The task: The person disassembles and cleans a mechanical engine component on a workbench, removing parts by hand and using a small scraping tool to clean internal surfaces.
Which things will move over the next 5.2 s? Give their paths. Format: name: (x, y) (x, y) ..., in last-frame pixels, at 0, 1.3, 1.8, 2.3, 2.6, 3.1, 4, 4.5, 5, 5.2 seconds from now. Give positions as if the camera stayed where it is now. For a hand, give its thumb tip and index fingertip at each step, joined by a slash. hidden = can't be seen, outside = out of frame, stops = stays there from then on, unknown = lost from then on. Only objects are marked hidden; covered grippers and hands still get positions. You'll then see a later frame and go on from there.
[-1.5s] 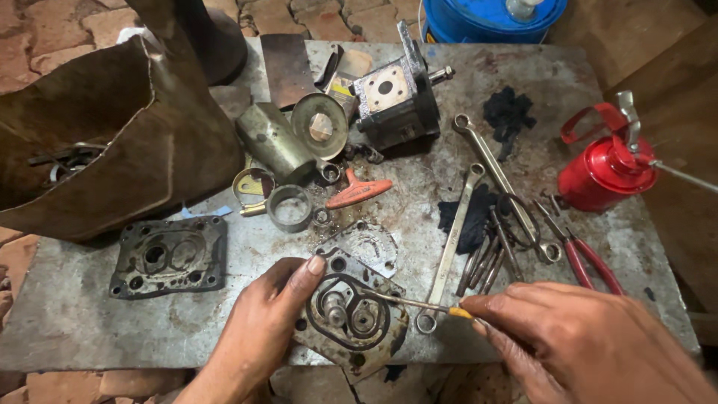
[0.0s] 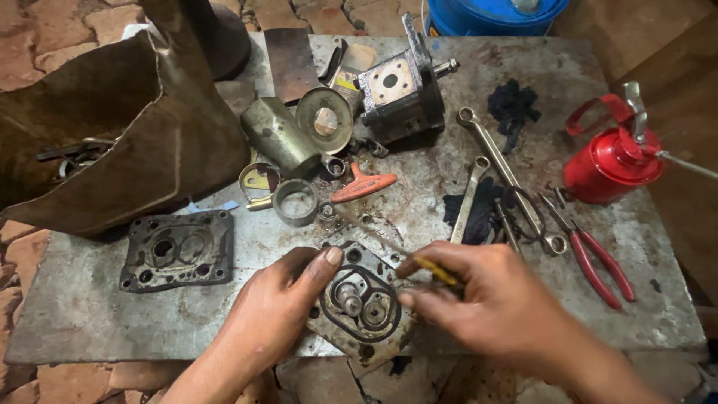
metal gear pump housing with shaft: (357, 306) (347, 308) (359, 309) (342, 310) (332, 310) (354, 305) (352, 299) stops
screwdriver with green and yellow handle: (426, 265) (366, 294) (437, 344) (539, 232) (556, 232) (475, 315) (455, 331) (457, 356) (448, 325) (432, 324)
large black rubber O-ring: (360, 303) (349, 307) (361, 306) (343, 307) (330, 307) (352, 305) (350, 299) stops
small black rubber seal: (374, 305) (364, 313) (380, 308) (518, 242) (523, 244) (536, 246) stops
left hand: (336, 252)/(321, 268) (336, 257)/(322, 275) (338, 256)/(324, 266) (302, 294)/(314, 239) (282, 310)/(310, 256) (326, 257)/(322, 260) (325, 250)/(319, 260) (325, 248)/(317, 252) (328, 246)/(321, 252) (333, 246)/(321, 250)
right hand: (409, 299)/(407, 286) (372, 318)/(365, 292) (426, 344)/(402, 315) (540, 252)/(546, 230) (551, 249)/(553, 226) (492, 340)/(467, 304) (484, 359)/(470, 336) (490, 382)/(461, 358) (478, 352)/(454, 329) (450, 345)/(438, 322)

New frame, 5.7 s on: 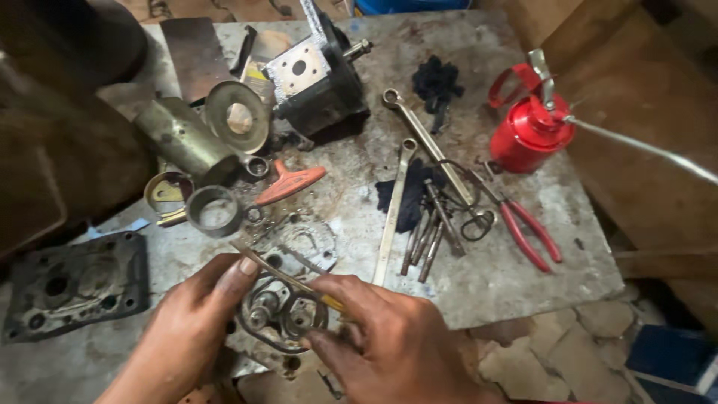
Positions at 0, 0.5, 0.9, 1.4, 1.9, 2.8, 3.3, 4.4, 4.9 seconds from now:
screwdriver with green and yellow handle: (325, 299) (531, 225) (495, 212) (397, 306) (376, 279) (383, 276) (368, 260) (310, 313) (449, 213)
small black rubber seal: (295, 303) (297, 304) (295, 300) (298, 301) (302, 298) (303, 302) (301, 309) (298, 325) (390, 263)
left hand: (244, 269)/(250, 266) (256, 278)/(254, 257) (249, 262)/(250, 265) (252, 259)/(252, 264) (258, 256)/(254, 263) (257, 257)/(254, 271) (256, 260)/(254, 273) (257, 262)/(252, 277) (251, 263)/(254, 270)
right hand: (313, 341)/(315, 281) (497, 248)/(507, 248) (497, 237)/(499, 220) (444, 344)/(411, 299) (391, 320)/(395, 271) (376, 294)/(367, 276) (326, 300)/(337, 288) (297, 346)/(314, 318) (411, 271)/(400, 251)

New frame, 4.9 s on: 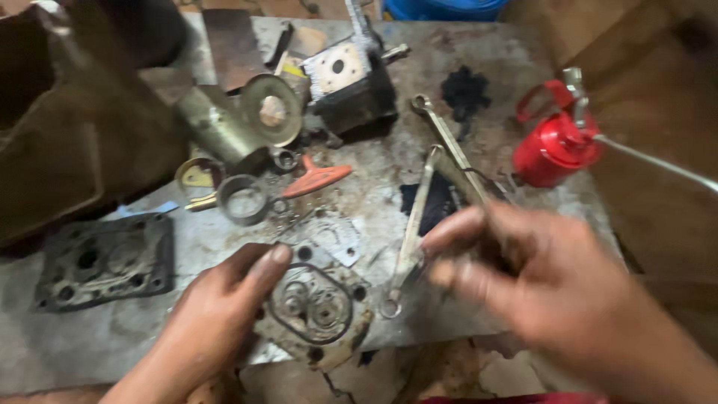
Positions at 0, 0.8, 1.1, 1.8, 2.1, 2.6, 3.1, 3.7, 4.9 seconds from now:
metal gear pump housing with shaft: (312, 306) (309, 305) (311, 310) (325, 311) (326, 316) (328, 307) (327, 299) (334, 298) (327, 310)
screwdriver with green and yellow handle: (488, 219) (525, 228) (404, 301) (405, 301) (409, 298) (400, 302) (390, 304) (398, 291) (484, 254)
large black rubber O-ring: (311, 303) (308, 304) (311, 310) (341, 336) (344, 333) (341, 309) (345, 302) (357, 291) (484, 204)
small black rubber seal: (420, 265) (487, 240) (507, 240) stops
left hand: (281, 257)/(279, 263) (279, 254)/(275, 262) (290, 272)/(270, 263) (304, 341)/(292, 271) (309, 325)/(296, 268) (300, 302)/(282, 275) (306, 306)/(286, 268) (311, 302)/(291, 269) (298, 307)/(290, 263)
right hand: (448, 273)/(435, 253) (488, 244)/(493, 232) (361, 331)/(373, 293) (360, 339)/(357, 284) (360, 332)/(367, 284) (403, 328)/(385, 285) (390, 322)/(381, 298) (391, 305)/(390, 266) (465, 267)/(462, 245)

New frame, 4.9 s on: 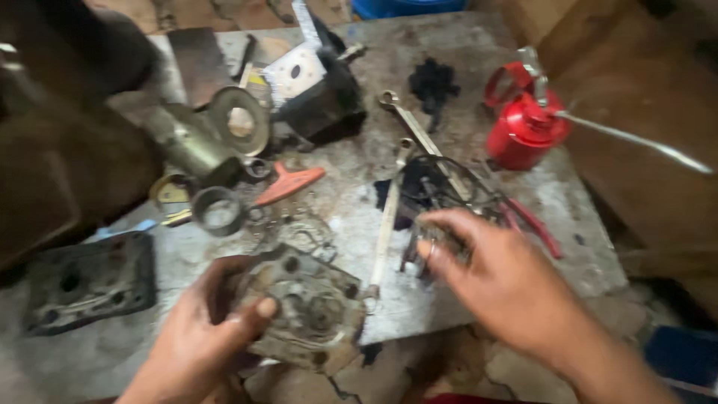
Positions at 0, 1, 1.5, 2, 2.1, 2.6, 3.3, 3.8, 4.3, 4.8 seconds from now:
metal gear pump housing with shaft: (301, 309) (302, 306) (302, 304) (304, 303) (303, 302) (300, 300) (303, 303) (309, 315) (323, 319) (311, 323)
screwdriver with green and yellow handle: (449, 239) (346, 328) (373, 296) (375, 302) (375, 302) (376, 307) (366, 324) (363, 335) (364, 347) (366, 359)
left hand: (267, 307)/(264, 266) (289, 324)/(263, 267) (278, 311)/(259, 262) (285, 321)/(263, 261) (284, 321)/(261, 262) (265, 294)/(259, 268) (266, 295)/(254, 274) (285, 338)/(257, 294) (302, 344)/(265, 292) (283, 342)/(270, 293)
right hand: (428, 254)/(430, 233) (348, 341)/(336, 318) (375, 317)/(366, 284) (319, 353)/(327, 315) (325, 341)/(334, 308) (389, 326)/(375, 294) (370, 339)/(368, 317) (382, 380)/(369, 325) (398, 372)/(381, 340) (403, 382)/(374, 336)

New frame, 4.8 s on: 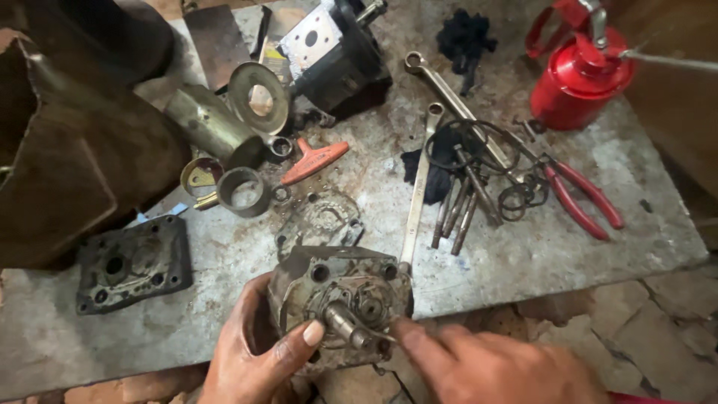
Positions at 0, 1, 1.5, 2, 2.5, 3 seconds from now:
metal gear pump housing with shaft: (342, 305) (347, 304) (301, 292) (231, 316) (345, 365) (322, 351)
screwdriver with green and yellow handle: (402, 342) (409, 345) (507, 255) (435, 239) (460, 242) (460, 242)
left hand: (312, 327)/(300, 273) (312, 321)/(301, 266) (252, 292)/(253, 281) (224, 343)/(205, 282) (292, 372)/(313, 336) (265, 375)/(294, 311)
right hand: (443, 369)/(410, 319) (458, 380)/(419, 327) (511, 284)/(504, 247) (439, 258)/(423, 214) (355, 401)/(305, 336) (359, 370)/(343, 302)

